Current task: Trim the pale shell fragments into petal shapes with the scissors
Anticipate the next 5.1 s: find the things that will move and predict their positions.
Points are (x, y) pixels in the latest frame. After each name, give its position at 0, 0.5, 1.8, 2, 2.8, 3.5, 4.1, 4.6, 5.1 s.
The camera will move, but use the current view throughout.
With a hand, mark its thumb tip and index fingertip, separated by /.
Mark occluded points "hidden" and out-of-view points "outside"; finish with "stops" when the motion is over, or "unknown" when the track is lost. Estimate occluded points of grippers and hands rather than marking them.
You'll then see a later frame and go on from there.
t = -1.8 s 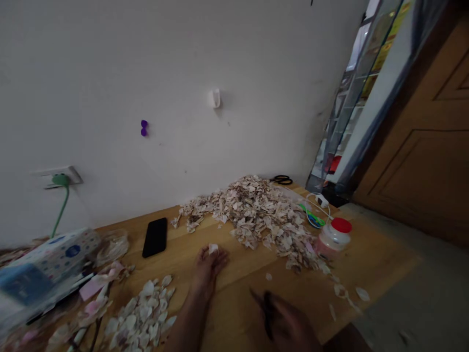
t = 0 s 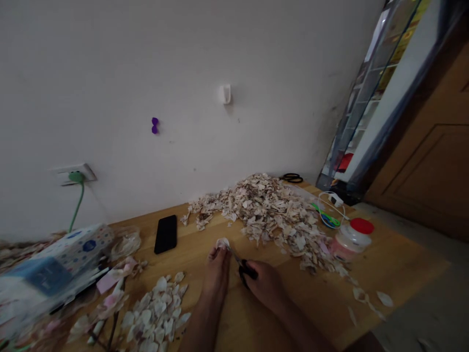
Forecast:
left hand: (225, 246)/(223, 243) (228, 247)/(225, 245) (228, 246)/(229, 248) stops

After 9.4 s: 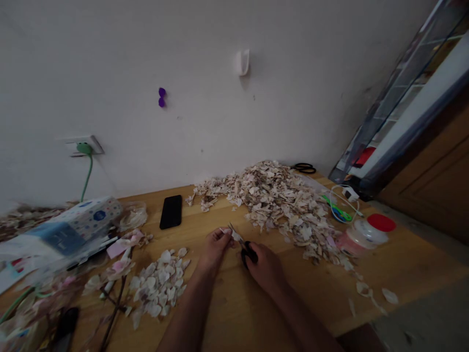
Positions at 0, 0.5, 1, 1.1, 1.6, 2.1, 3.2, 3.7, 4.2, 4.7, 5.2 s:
black-handled scissors: (245, 247) (244, 247) (244, 248) (244, 248) (245, 249) (245, 249) (274, 268) (265, 260) (257, 253) (250, 248) (250, 248)
left hand: (232, 231)/(233, 235) (229, 229)/(230, 235) (232, 230)/(231, 234) (232, 230)/(231, 234) (230, 229)/(231, 231) (230, 231)/(232, 232) (217, 227)/(221, 225) (233, 232)/(231, 233) (234, 234)/(236, 235) (236, 234)/(237, 234) (236, 235)/(238, 238)
right hand: (246, 254)/(246, 250) (246, 254)/(246, 251) (243, 254)/(245, 250) (244, 253)/(245, 250) (246, 254)/(245, 250) (245, 253)/(245, 250) (266, 273)/(266, 274) unknown

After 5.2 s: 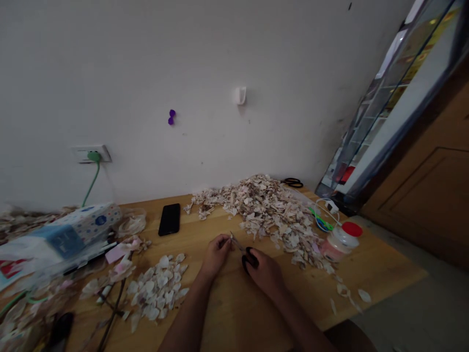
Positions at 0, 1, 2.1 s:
black-handled scissors: (245, 253) (246, 253) (253, 248)
right hand: (247, 258)/(246, 252) (249, 258)/(246, 252) (251, 252)/(253, 246)

